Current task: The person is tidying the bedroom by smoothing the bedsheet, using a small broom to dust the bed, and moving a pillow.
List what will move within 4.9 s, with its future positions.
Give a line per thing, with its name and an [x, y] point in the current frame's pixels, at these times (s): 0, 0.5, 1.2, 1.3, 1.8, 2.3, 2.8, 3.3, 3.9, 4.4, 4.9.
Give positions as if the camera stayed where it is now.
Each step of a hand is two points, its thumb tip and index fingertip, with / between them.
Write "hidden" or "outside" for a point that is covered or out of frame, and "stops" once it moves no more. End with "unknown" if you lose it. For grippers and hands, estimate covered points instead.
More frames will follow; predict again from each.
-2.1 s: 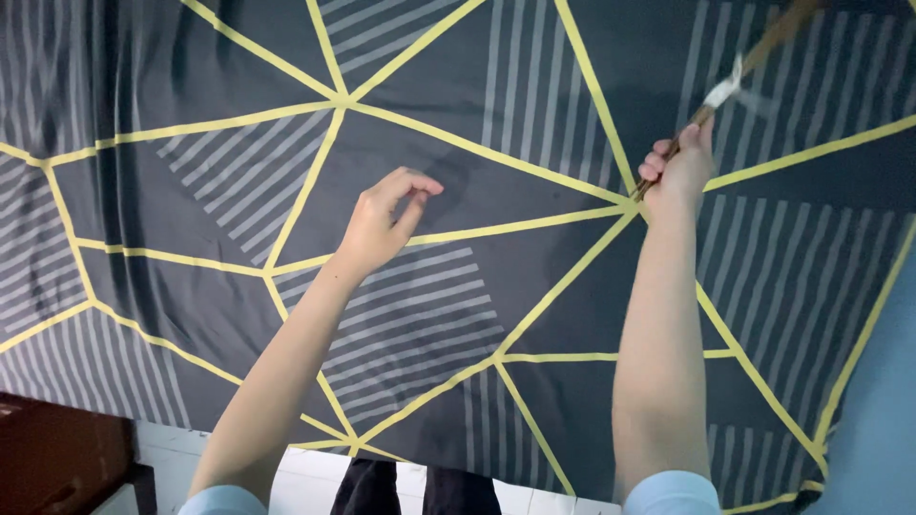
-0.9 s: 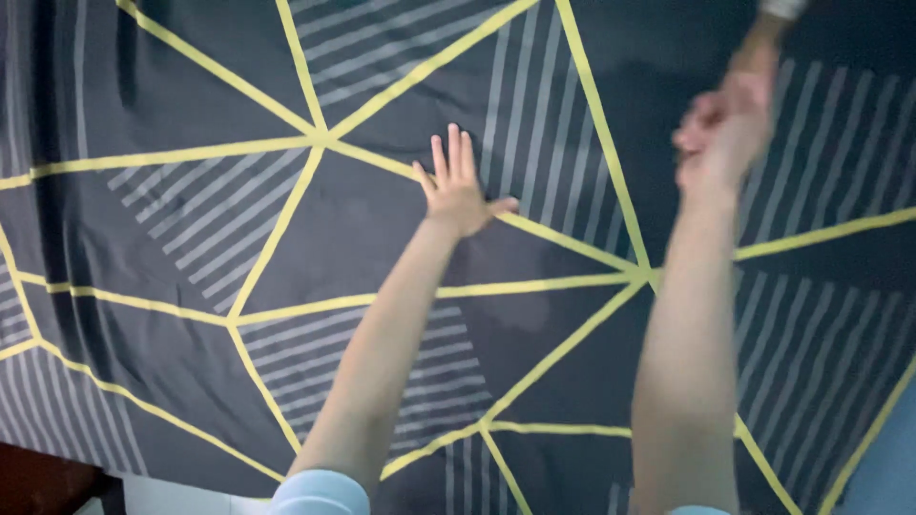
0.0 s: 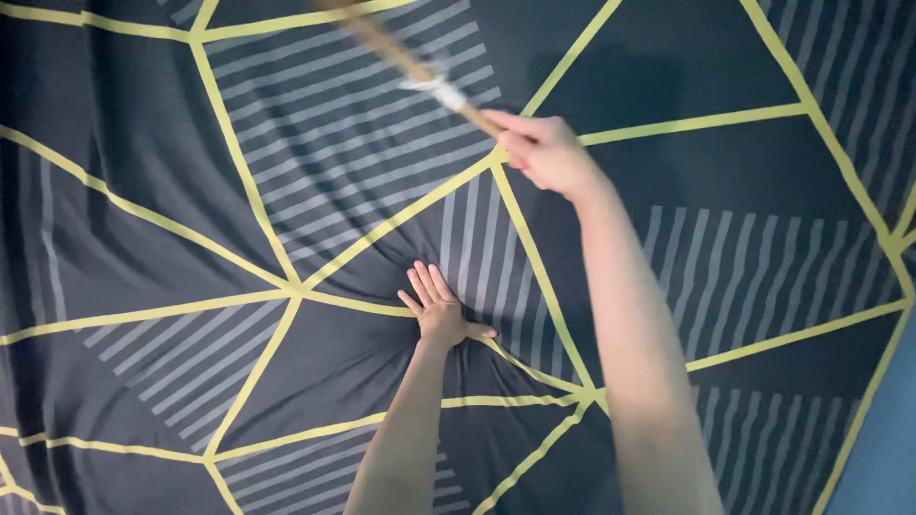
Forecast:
small stick broom with white tie: [386, 49] [546, 42] [576, 299] [449, 355] [518, 430] outside outside outside outside outside outside
left hand: [493, 346]/[426, 270] [495, 340]/[426, 270] [496, 336]/[424, 268] [482, 339]/[424, 283] outside outside outside outside outside outside outside
right hand: [520, 130]/[506, 108] [579, 103]/[570, 101] [615, 366]/[600, 351] [556, 449]/[545, 433] outside outside outside outside outside outside outside

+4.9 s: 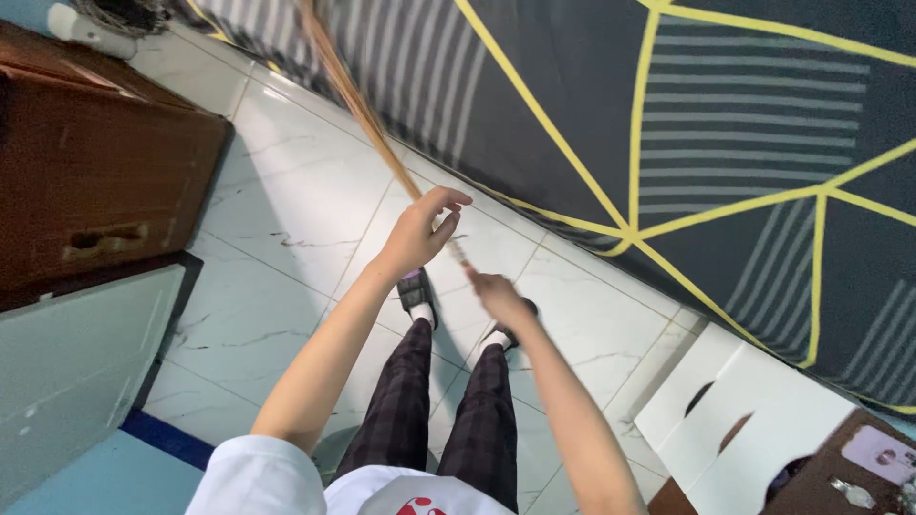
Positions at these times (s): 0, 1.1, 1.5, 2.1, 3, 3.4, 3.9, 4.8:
small stick broom with white tie: [366, 122] [603, 83] [448, 12] outside outside [314, 39] outside [121, 74]
left hand: [457, 218]/[467, 203] [321, 155]/[329, 139] [389, 91]/[400, 71] [470, 8]/outside [412, 3]/outside [342, 46]/[350, 22] [159, 44]/[163, 29] [102, 43]/[110, 30]
right hand: [471, 272]/[477, 289] [541, 193]/[524, 217] [548, 156]/[553, 178] [530, 82]/[529, 118] [555, 66]/[542, 84] [402, 180]/[410, 197] [398, 120]/[390, 148] [265, 151]/[293, 171]

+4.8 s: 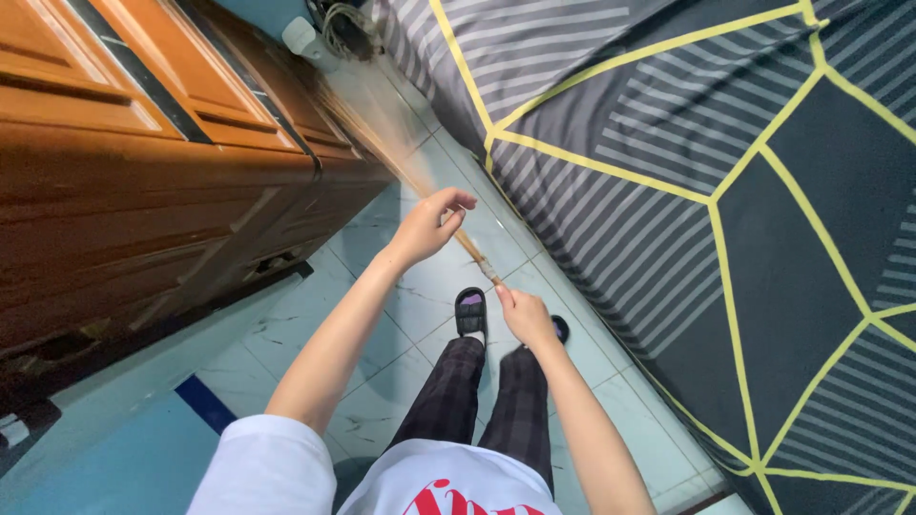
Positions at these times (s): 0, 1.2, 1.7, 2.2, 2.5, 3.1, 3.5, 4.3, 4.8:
small stick broom with white tie: [401, 169] outside outside outside outside outside outside outside outside
dark gray bedsheet with yellow lines: [780, 193] [780, 193] [780, 193] [767, 32] [769, 5] outside outside outside outside
left hand: [463, 212]/[473, 202] [553, 13]/outside outside outside outside outside outside outside outside
right hand: [503, 290]/[509, 303] [745, 129]/[716, 156] [691, 56]/[657, 77] [715, 14]/[677, 29] [713, 5]/[676, 19] outside/[673, 3] outside outside outside

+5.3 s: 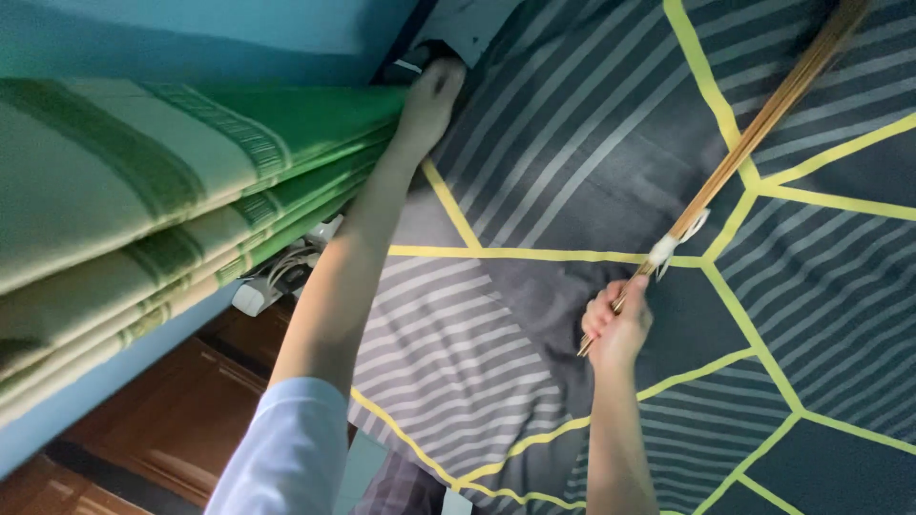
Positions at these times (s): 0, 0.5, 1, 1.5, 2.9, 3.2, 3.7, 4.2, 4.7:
small stick broom with white tie: [744, 147] [813, 77] [809, 71] [803, 76] [697, 432] [496, 366] outside [480, 402] [367, 497]
dark gray bedsheet with yellow lines: [730, 272] [798, 234] [795, 215] [782, 245] [739, 272] stops
left hand: [458, 77]/[457, 72] outside outside outside [463, 503]/[463, 491] outside outside outside outside
right hand: [652, 274]/[619, 296] [730, 199]/[680, 231] [725, 198]/[672, 234] [723, 197]/[669, 232] outside [546, 478]/[544, 470] outside outside outside

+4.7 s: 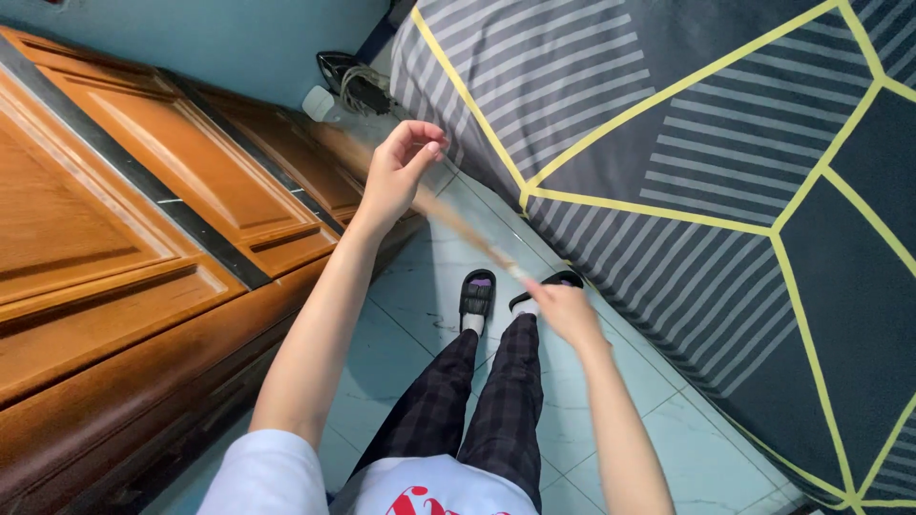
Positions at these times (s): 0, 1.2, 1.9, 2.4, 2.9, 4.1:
small stick broom with white tie: [429, 207] [464, 234] [896, 317] [573, 256] [885, 290] outside
left hand: [437, 144]/[441, 135] [453, 186]/[455, 174] [658, 271]/[660, 260] [751, 297]/[756, 291] [791, 305]/[797, 302] [880, 64]/[889, 62]
right hand: [535, 277]/[543, 295] [553, 319]/[568, 327] [851, 451]/[819, 448] [660, 400]/[652, 409] [797, 386]/[783, 379] outside

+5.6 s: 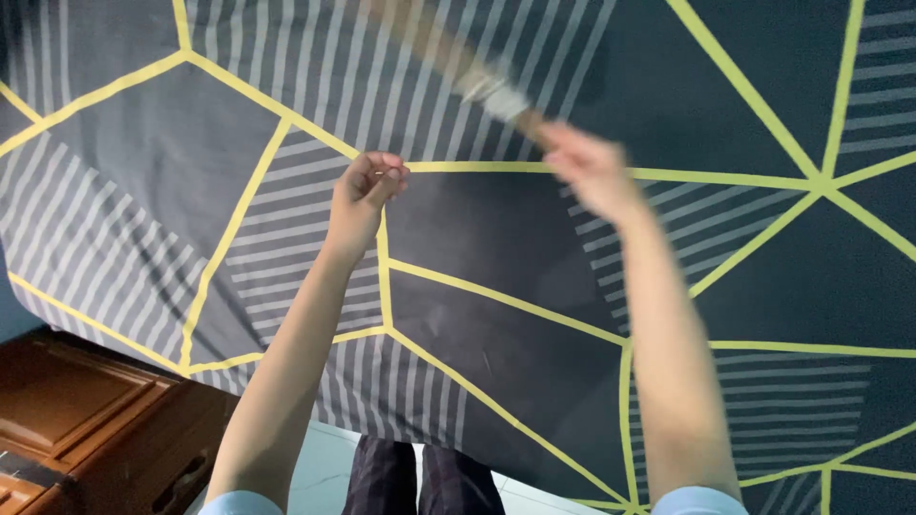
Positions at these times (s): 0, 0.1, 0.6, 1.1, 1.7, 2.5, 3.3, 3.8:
small stick broom with white tie: [441, 50] [686, 27] [220, 163] [628, 73] outside outside outside outside
left hand: [392, 171]/[398, 163] [384, 170]/[390, 162] [351, 183]/[357, 176] [249, 186]/[254, 179] [87, 101]/[89, 91] outside outside outside
right hand: [560, 150]/[552, 124] [681, 111]/[671, 103] [418, 210]/[400, 203] [539, 187]/[525, 199] [292, 95]/[308, 75] outside outside outside

